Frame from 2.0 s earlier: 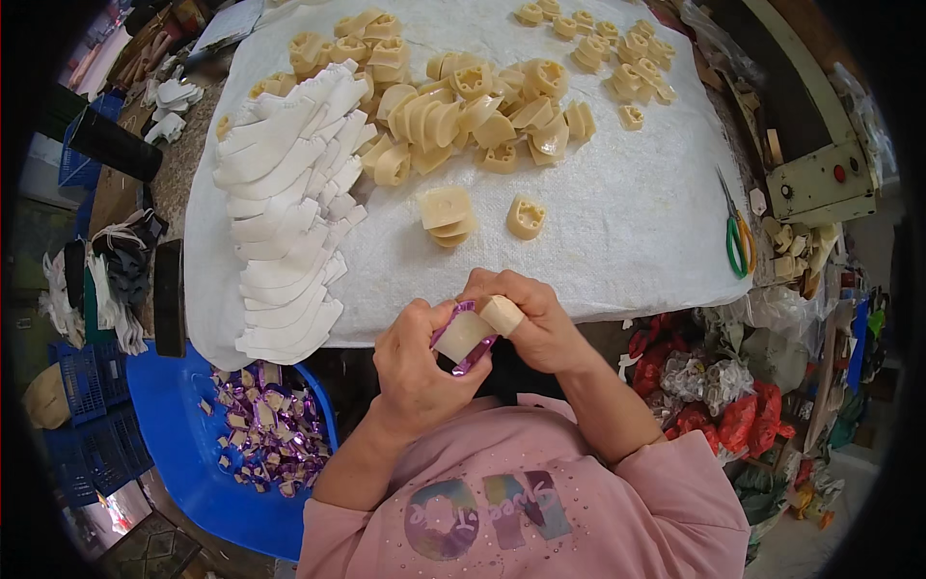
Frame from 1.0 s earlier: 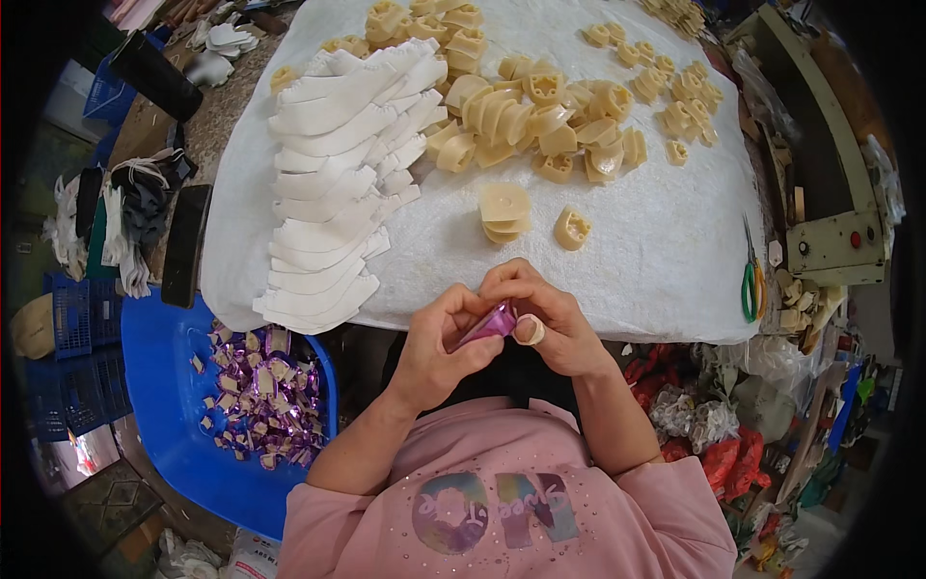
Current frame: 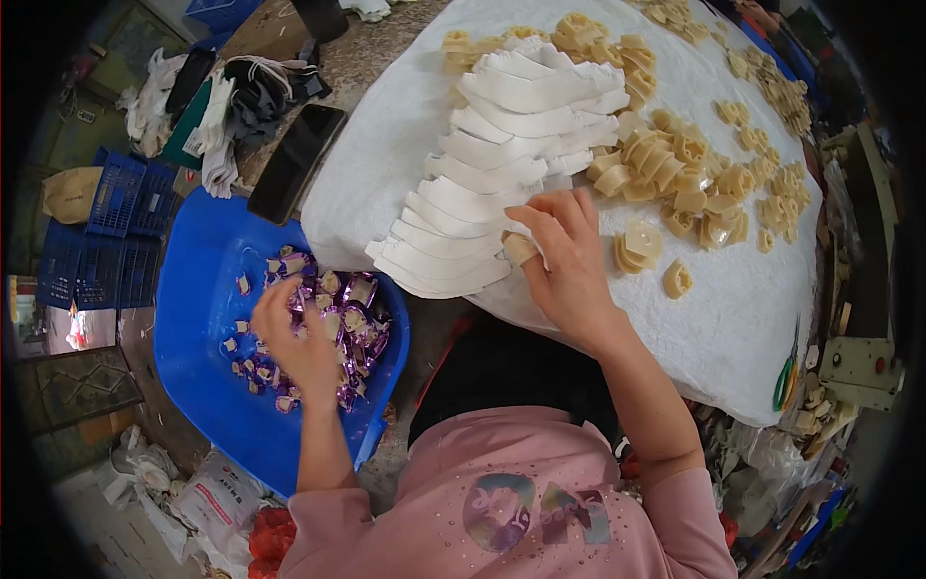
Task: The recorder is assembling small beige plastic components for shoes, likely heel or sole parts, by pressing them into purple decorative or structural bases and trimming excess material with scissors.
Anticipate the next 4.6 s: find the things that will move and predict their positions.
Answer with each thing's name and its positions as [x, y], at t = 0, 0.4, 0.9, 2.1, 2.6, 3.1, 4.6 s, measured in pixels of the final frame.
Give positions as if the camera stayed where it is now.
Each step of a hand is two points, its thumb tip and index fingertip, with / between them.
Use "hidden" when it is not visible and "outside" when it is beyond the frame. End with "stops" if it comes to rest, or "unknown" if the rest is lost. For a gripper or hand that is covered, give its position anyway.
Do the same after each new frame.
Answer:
beige plastic heel block: [676, 279] [676, 279] [676, 279] [676, 279] [677, 279] [678, 278] [657, 347]
purple cover strip with white backing: hidden hidden hidden [545, 229] [618, 272] [604, 300] [612, 305]
left hand: [309, 305]/[296, 281] [448, 257]/[454, 235] [450, 255]/[452, 230] [444, 264]/[450, 236] [503, 267]/[507, 207] [606, 297]/[618, 293] [603, 310]/[629, 299]
right hand: [517, 246]/[512, 215] [442, 201]/[434, 182] [436, 198]/[436, 189] [590, 254]/[583, 226] [645, 291]/[648, 277] [665, 293]/[685, 267] [650, 347]/[675, 337]

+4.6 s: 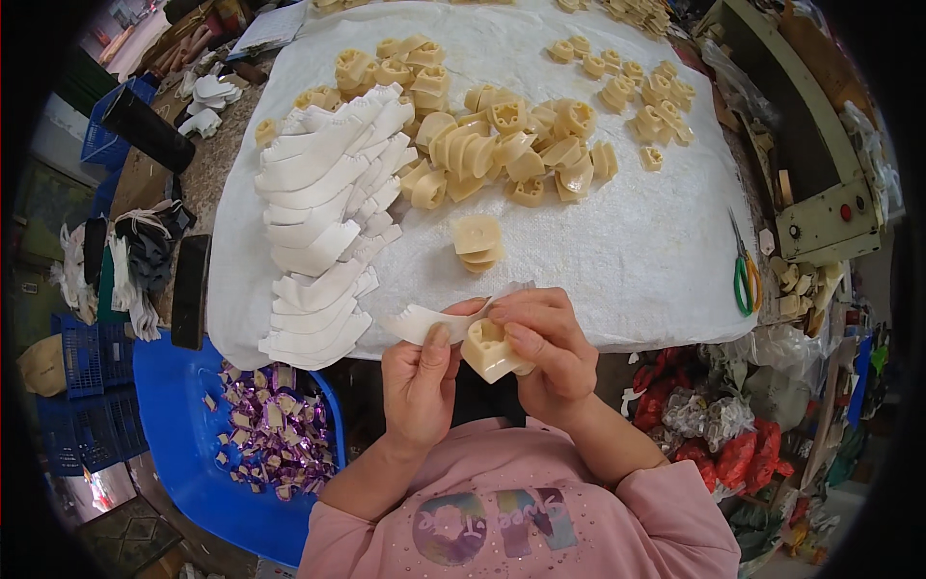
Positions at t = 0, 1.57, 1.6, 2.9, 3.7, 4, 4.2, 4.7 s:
beige plastic heel block: [492, 349] [478, 320] [477, 319] [457, 345] [484, 346] [497, 382] [495, 369] [489, 348]
purple cover strip with white backing: [438, 323] [464, 330] [462, 330] [484, 307] [477, 337] [487, 391] [484, 369] [469, 346]
left hand: [435, 330]/[472, 303] [457, 343]/[459, 324] [456, 344]/[460, 326] [448, 363]/[447, 362] [469, 363]/[472, 360] [482, 382]/[472, 389] [483, 376]/[478, 383] [477, 349]/[471, 337]
right hand: [502, 344]/[509, 330] [499, 340]/[490, 329] [498, 339]/[488, 327] [501, 352]/[492, 333] [508, 361]/[486, 337] [508, 366]/[485, 331] [499, 367]/[481, 330] [498, 344]/[489, 326]

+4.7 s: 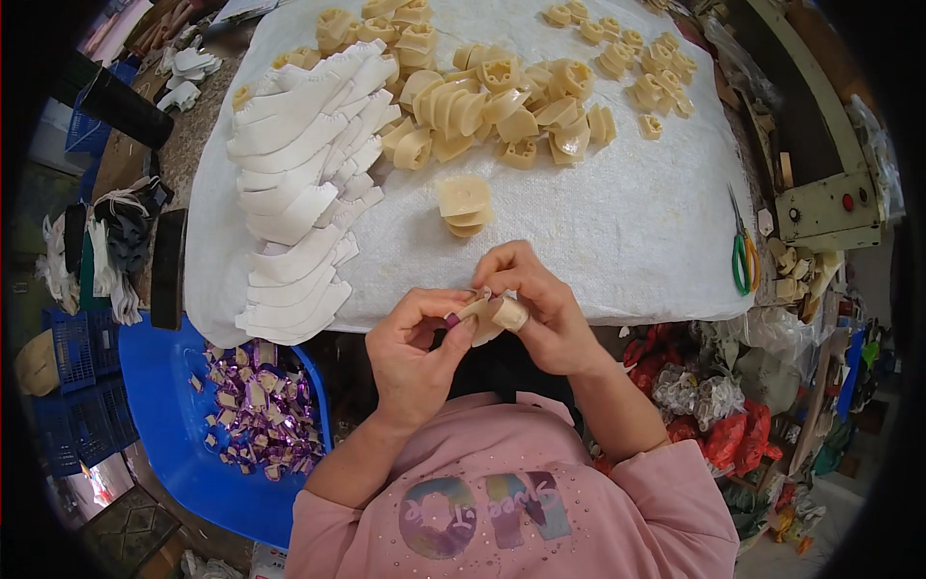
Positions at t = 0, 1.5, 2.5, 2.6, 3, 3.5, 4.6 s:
beige plastic heel block: [479, 318] [462, 324] [446, 304] [446, 301] [449, 292] [462, 318] [463, 306]
purple cover strip with white backing: [457, 316] [457, 304] [433, 287] [433, 283] [445, 286] [452, 339] [465, 332]
left hand: [466, 319]/[460, 306] [445, 318]/[455, 263] [396, 295]/[420, 232] [364, 296]/[419, 227] [488, 362]/[416, 244] [475, 331]/[465, 275] [478, 298]/[452, 262]
right hand: [488, 314]/[478, 295] [470, 320]/[452, 276] [472, 307]/[439, 265] [473, 303]/[439, 264] [453, 312]/[464, 285] [480, 278]/[474, 294] [471, 299]/[459, 269]

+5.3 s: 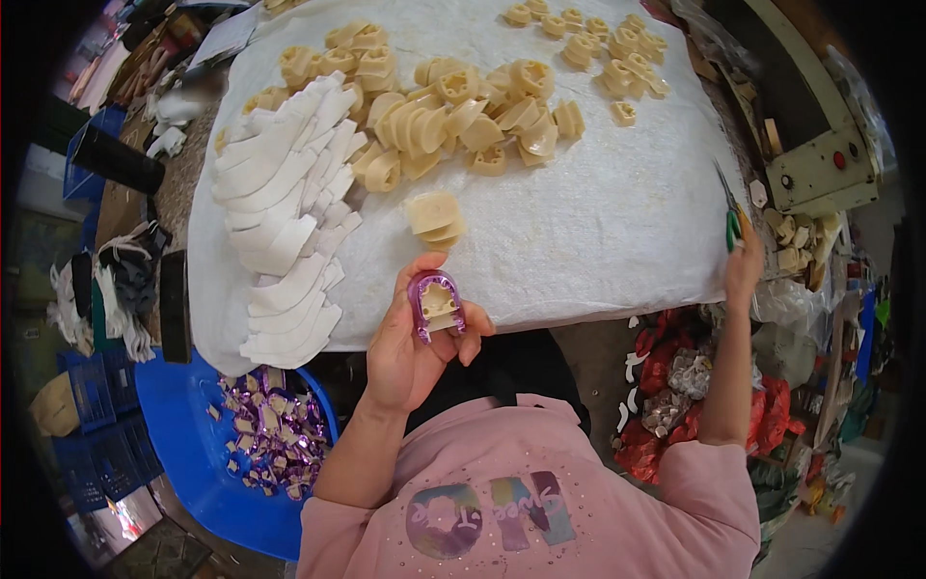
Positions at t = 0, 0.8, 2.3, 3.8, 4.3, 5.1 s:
beige plastic heel block: [435, 304] [428, 317] [415, 324] [405, 330] [417, 325] [455, 346]
purple cover strip with white backing: [421, 288] [409, 303] [393, 321] [391, 316] [401, 313] [437, 340]
green and orange scissors: [734, 217] [670, 260] [517, 318] [578, 348] [730, 204] [729, 226]
left hand: [396, 286]/[437, 253] [398, 318]/[419, 268] [403, 334]/[406, 282] [375, 312]/[427, 298] [375, 311]/[421, 297] [432, 362]/[418, 351]
right hand: [738, 247]/[743, 221] [662, 263]/[681, 212] [528, 342]/[528, 282] [584, 355]/[593, 305] [727, 221]/[731, 197] [471, 348]/[446, 321]

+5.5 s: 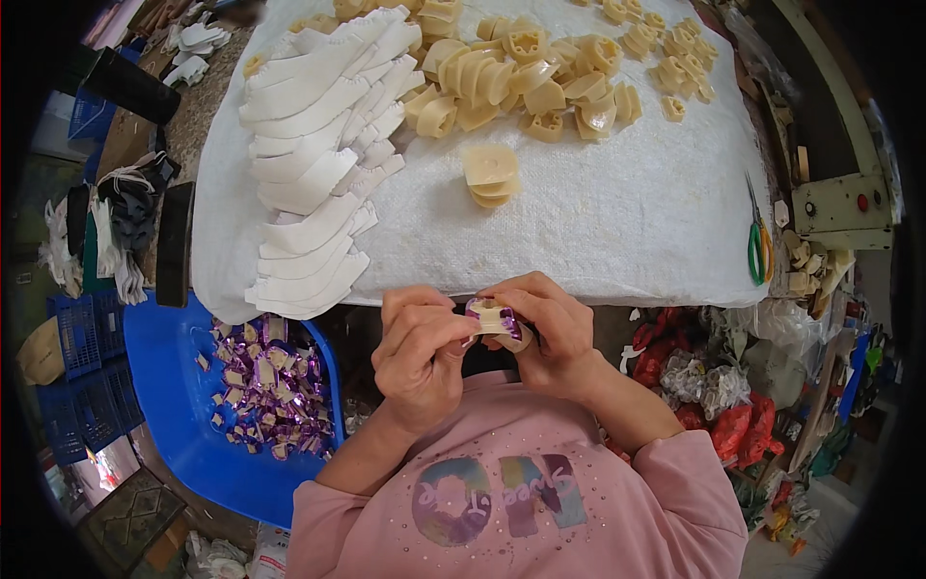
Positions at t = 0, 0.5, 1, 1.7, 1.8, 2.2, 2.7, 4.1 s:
beige plastic heel block: [492, 318] [478, 318] [359, 352] [268, 375] [267, 369] hidden hidden hidden
purple cover strip with white backing: [476, 308] [460, 317] [345, 352] [261, 377] [261, 372] hidden hidden hidden
left hand: [477, 326]/[469, 319] [469, 327]/[437, 303] [497, 342]/[488, 345] [264, 392]/[259, 385] [261, 404]/[252, 394] [304, 364]/[276, 336] [266, 398]/[244, 388] [316, 281]/[301, 265]
right hand: [502, 327]/[494, 295] [487, 321]/[475, 287] [521, 331]/[513, 321] [488, 285]/[475, 275] [485, 288]/[473, 276] [488, 292]/[476, 278] [485, 296]/[473, 286] [344, 268]/[321, 262]

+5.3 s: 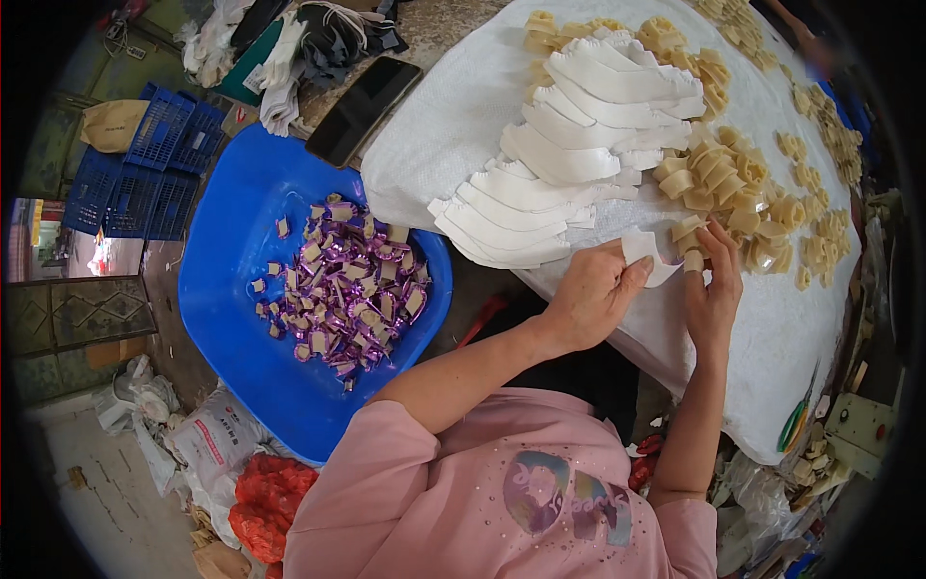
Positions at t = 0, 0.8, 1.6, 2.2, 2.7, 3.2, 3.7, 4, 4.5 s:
purple cover strip with white backing: [650, 258] [642, 257] [632, 281] [643, 292] [636, 302] [651, 309] [657, 328] [660, 336] [652, 339]
beige plastic heel block: [694, 236] [714, 320] [731, 359] [678, 347] [674, 341] [673, 318] [671, 336] [672, 346] [666, 349]
left hand: [648, 262]/[659, 261] [646, 256]/[665, 261] [628, 276]/[650, 280] [643, 303]/[669, 296] [642, 313]/[663, 298] [644, 312]/[647, 303] [650, 336]/[662, 321] [660, 345]/[662, 329] [663, 341]/[655, 339]
right hand: [699, 261]/[702, 231] [722, 326]/[726, 296] [712, 371]/[744, 352] [667, 343]/[702, 342] [667, 339]/[699, 334] [668, 351]/[677, 337] [665, 351]/[676, 340] [662, 359]/[675, 350] [657, 365]/[670, 348]

